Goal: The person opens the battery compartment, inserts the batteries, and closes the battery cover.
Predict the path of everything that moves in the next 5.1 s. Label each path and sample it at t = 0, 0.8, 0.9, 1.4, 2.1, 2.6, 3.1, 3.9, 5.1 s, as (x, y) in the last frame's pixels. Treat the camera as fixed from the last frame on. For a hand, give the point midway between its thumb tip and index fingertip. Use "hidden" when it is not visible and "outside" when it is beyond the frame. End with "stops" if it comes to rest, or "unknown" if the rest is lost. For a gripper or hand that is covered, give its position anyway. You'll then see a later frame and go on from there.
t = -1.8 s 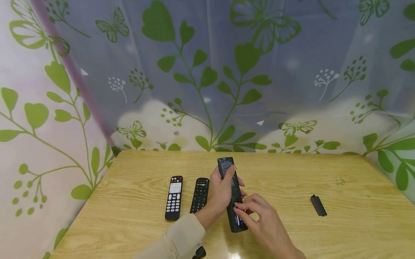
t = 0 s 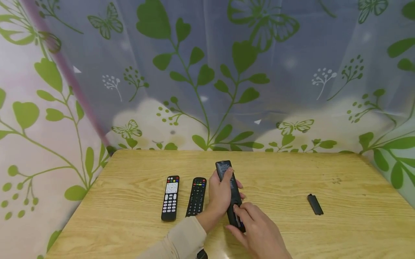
black battery cover: (315, 204) (315, 204) (315, 204) (315, 204) (315, 204) (313, 202) (312, 203) (250, 206) (241, 211)
blue and silver battery: (237, 217) (233, 207) (233, 207) (235, 214) (234, 215) (234, 216) (234, 217) (238, 215) hidden
right hand: (230, 214) (227, 212) (228, 213) (248, 207) (304, 190) (303, 195) (300, 195) (246, 197) (237, 203)

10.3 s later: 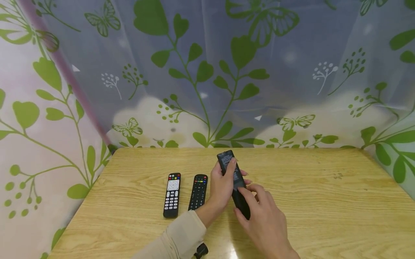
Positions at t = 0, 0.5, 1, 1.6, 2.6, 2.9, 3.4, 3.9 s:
long black remote control: (236, 187) (236, 188) (241, 186) (241, 185) (240, 195) (238, 198) (235, 199) (233, 199)
left hand: (234, 158) (233, 159) (235, 161) (231, 164) (231, 176) (230, 179) (227, 181) (225, 183)
right hand: (235, 197) (237, 197) (241, 193) (241, 189) (241, 196) (239, 198) (237, 197) (235, 197)

